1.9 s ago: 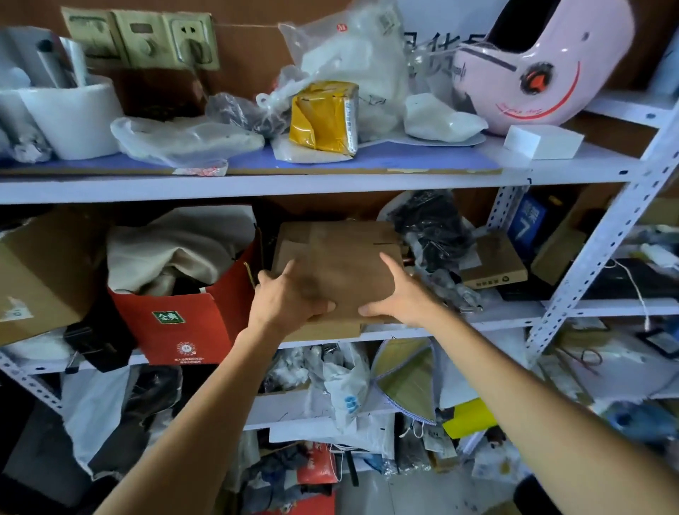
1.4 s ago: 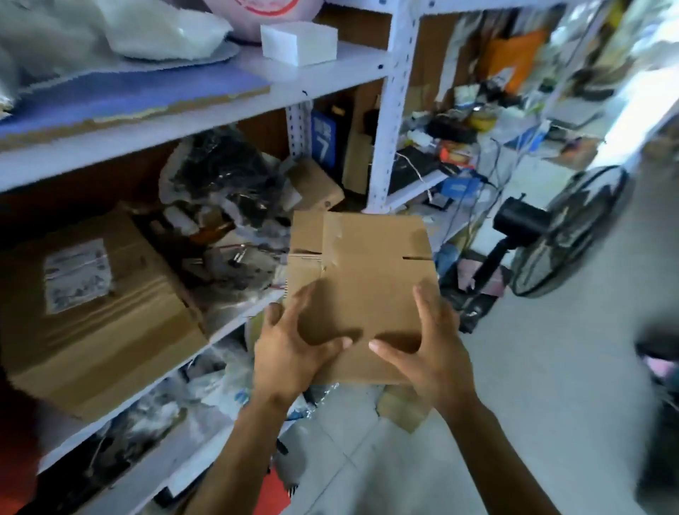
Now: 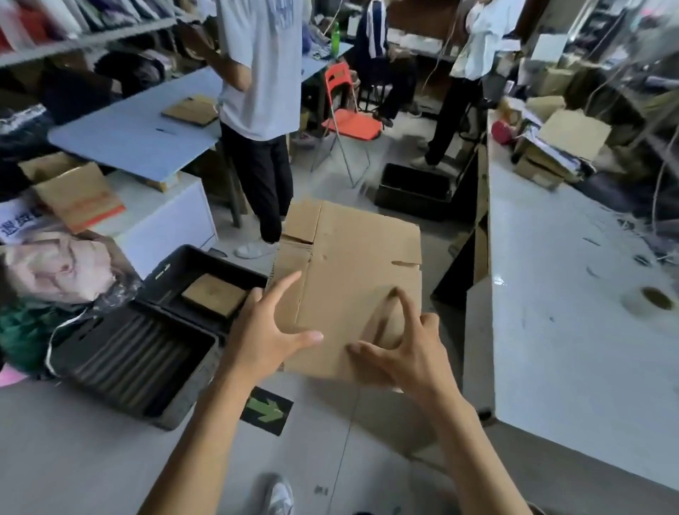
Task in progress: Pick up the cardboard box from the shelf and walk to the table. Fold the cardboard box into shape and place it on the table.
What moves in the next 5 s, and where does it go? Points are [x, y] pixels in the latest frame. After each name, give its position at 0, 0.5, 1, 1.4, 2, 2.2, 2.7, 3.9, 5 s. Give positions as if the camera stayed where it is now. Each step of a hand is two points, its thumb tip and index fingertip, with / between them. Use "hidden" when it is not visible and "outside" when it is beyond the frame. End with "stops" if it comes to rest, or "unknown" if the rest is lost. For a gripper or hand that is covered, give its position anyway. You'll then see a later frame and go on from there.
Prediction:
small brown cardboard box: [345, 289] [431, 195] [454, 137] [483, 118] [578, 159] [590, 169] [585, 170] [598, 172] [596, 182]
left hand: [321, 335]/[300, 268] [395, 210]/[403, 182] [429, 154]/[435, 132] [460, 126]/[471, 112] [555, 153]/[571, 148] [569, 158]/[585, 157] [581, 165]/[611, 160] [590, 172]/[601, 164] [588, 175]/[614, 166]
right hand: [351, 342]/[397, 283] [432, 221]/[463, 205] [453, 160]/[475, 145] [480, 134]/[502, 128] [561, 171]/[592, 179] [562, 175]/[597, 191] [597, 170]/[638, 175] [608, 182]/[648, 177] [597, 182]/[623, 193]

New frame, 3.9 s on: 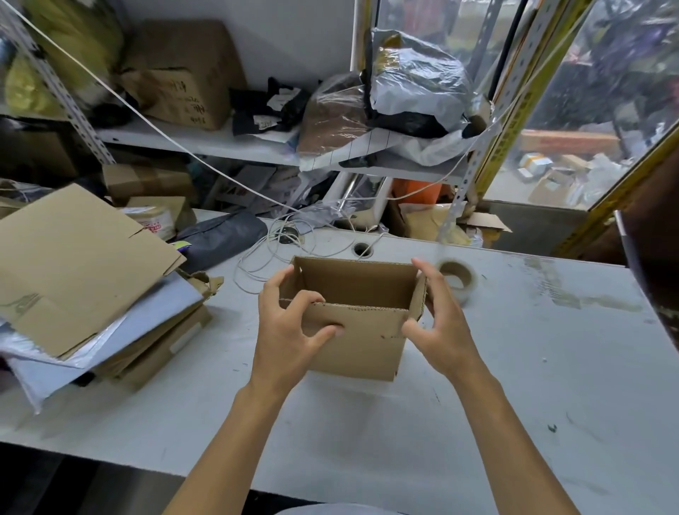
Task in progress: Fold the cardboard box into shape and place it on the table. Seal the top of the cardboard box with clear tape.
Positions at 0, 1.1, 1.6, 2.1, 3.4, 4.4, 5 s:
small brown cardboard box: [352, 321] [357, 323] [356, 330] [359, 327] [367, 320] [354, 333] [354, 333]
roll of clear tape: [456, 280] [456, 280] [456, 280] [456, 280] [386, 267] [364, 287] [358, 287]
left hand: [338, 328]/[325, 305] [336, 329]/[321, 278] [335, 327]/[326, 289] [338, 321]/[339, 290] [353, 296]/[325, 254] [325, 268]/[327, 282] [305, 272]/[311, 280]
right hand: [406, 324]/[409, 261] [377, 330]/[389, 287] [389, 311]/[395, 282] [390, 313]/[397, 290] [405, 254]/[405, 233] [375, 293]/[387, 266] [362, 302]/[374, 269]

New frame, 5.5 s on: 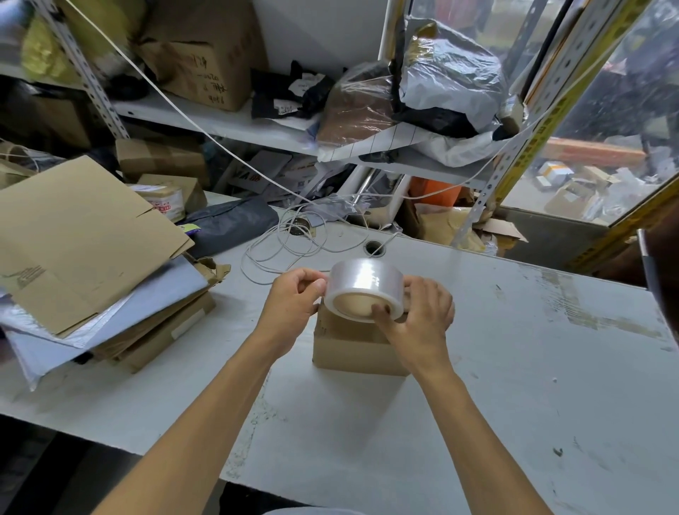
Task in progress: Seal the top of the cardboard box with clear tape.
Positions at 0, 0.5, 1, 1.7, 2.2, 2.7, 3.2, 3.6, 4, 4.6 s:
small brown cardboard box: [359, 340] [359, 340] [359, 340] [359, 340] [359, 340] [359, 340] [359, 340] [359, 340] [365, 334] [370, 329]
roll of clear tape: [365, 290] [398, 291] [380, 290] [388, 288] [378, 288] [376, 288] [381, 289] [381, 289] [381, 287] [408, 291]
left hand: [322, 280]/[331, 280] [331, 280]/[343, 285] [310, 286]/[312, 294] [306, 284]/[322, 290] [306, 295]/[312, 297] [317, 295]/[315, 308] [322, 301]/[317, 303] [321, 301]/[327, 293] [365, 352]/[323, 289] [353, 354]/[325, 291]
right hand: [372, 299]/[396, 290] [410, 289]/[424, 287] [384, 295]/[417, 298] [403, 290]/[424, 297] [394, 297]/[413, 299] [394, 292]/[408, 304] [398, 293]/[415, 305] [401, 296]/[415, 307] [392, 298]/[410, 308] [418, 295]/[433, 294]

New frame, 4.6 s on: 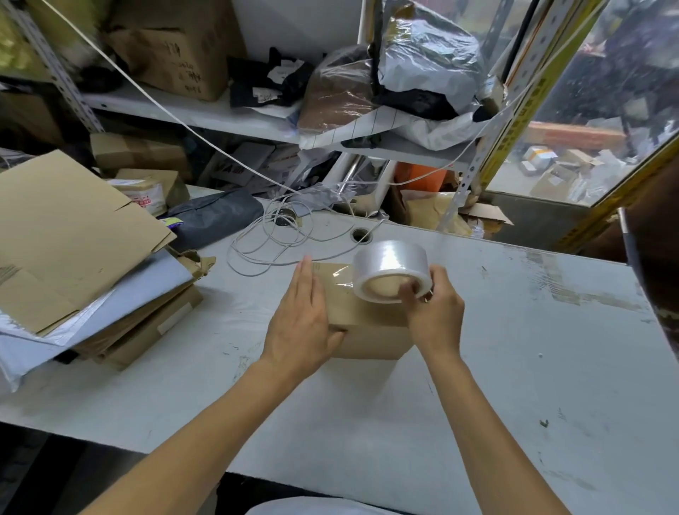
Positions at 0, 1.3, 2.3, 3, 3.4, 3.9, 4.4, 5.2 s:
small brown cardboard box: [359, 314] [356, 314] [344, 315] [342, 314] [341, 316] [341, 316] [315, 311] [286, 309]
roll of clear tape: [392, 272] [407, 273] [406, 284] [433, 291] [445, 295] [456, 311] [423, 308] [387, 322]
left hand: [341, 338]/[310, 277] [353, 340]/[345, 273] [352, 340]/[357, 275] [368, 352]/[370, 276] [383, 357]/[377, 278] [396, 358]/[401, 285] [373, 357]/[381, 283] [331, 348]/[346, 280]
right hand: [403, 276]/[417, 275] [411, 272]/[422, 274] [400, 285]/[415, 287] [404, 295]/[414, 283] [432, 301]/[444, 290] [440, 319]/[452, 301] [404, 314]/[415, 298] [399, 346]/[404, 316]

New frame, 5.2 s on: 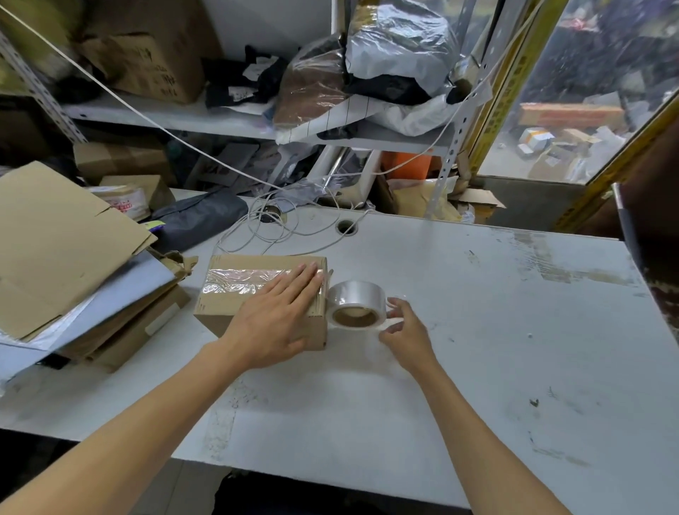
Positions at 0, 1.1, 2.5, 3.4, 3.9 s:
roll of clear tape: [356, 305] [356, 305] [356, 305] [369, 272] [354, 277]
small white oval cutter: [394, 306] [350, 280] [397, 308] [399, 313] [400, 316]
right hand: [382, 332]/[387, 302] [344, 274]/[349, 275] [388, 319]/[387, 288] [364, 301]/[373, 279] [319, 268]/[326, 282]

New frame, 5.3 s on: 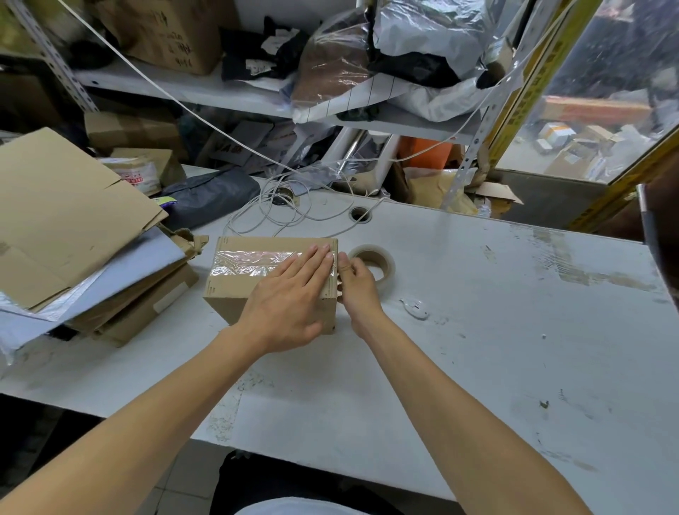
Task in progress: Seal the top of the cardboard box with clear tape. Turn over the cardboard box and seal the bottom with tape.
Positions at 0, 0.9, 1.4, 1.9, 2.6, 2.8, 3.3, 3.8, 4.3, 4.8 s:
small brown cardboard box: [273, 285] [284, 317] [335, 399] [351, 379] stops
roll of clear tape: [372, 268] [372, 268] [372, 268] [368, 269] [394, 222] [403, 250] [447, 306] [430, 326] [423, 322] [424, 325]
left hand: [324, 317]/[329, 250] [316, 284]/[318, 239] [337, 333]/[331, 308] [347, 293]/[351, 295] [359, 210]/[360, 214] [366, 219]/[367, 238] [347, 265]/[339, 280] [323, 285]/[318, 300] [322, 288]/[318, 303] [325, 303]/[333, 299]
right hand: [338, 251]/[329, 263] [337, 265]/[326, 256] [350, 310]/[335, 315] [380, 286]/[371, 271] [401, 248]/[392, 224] [412, 249]/[400, 220] [422, 323]/[432, 284] [409, 302]/[421, 309] [401, 304]/[412, 304] [399, 307]/[407, 308]

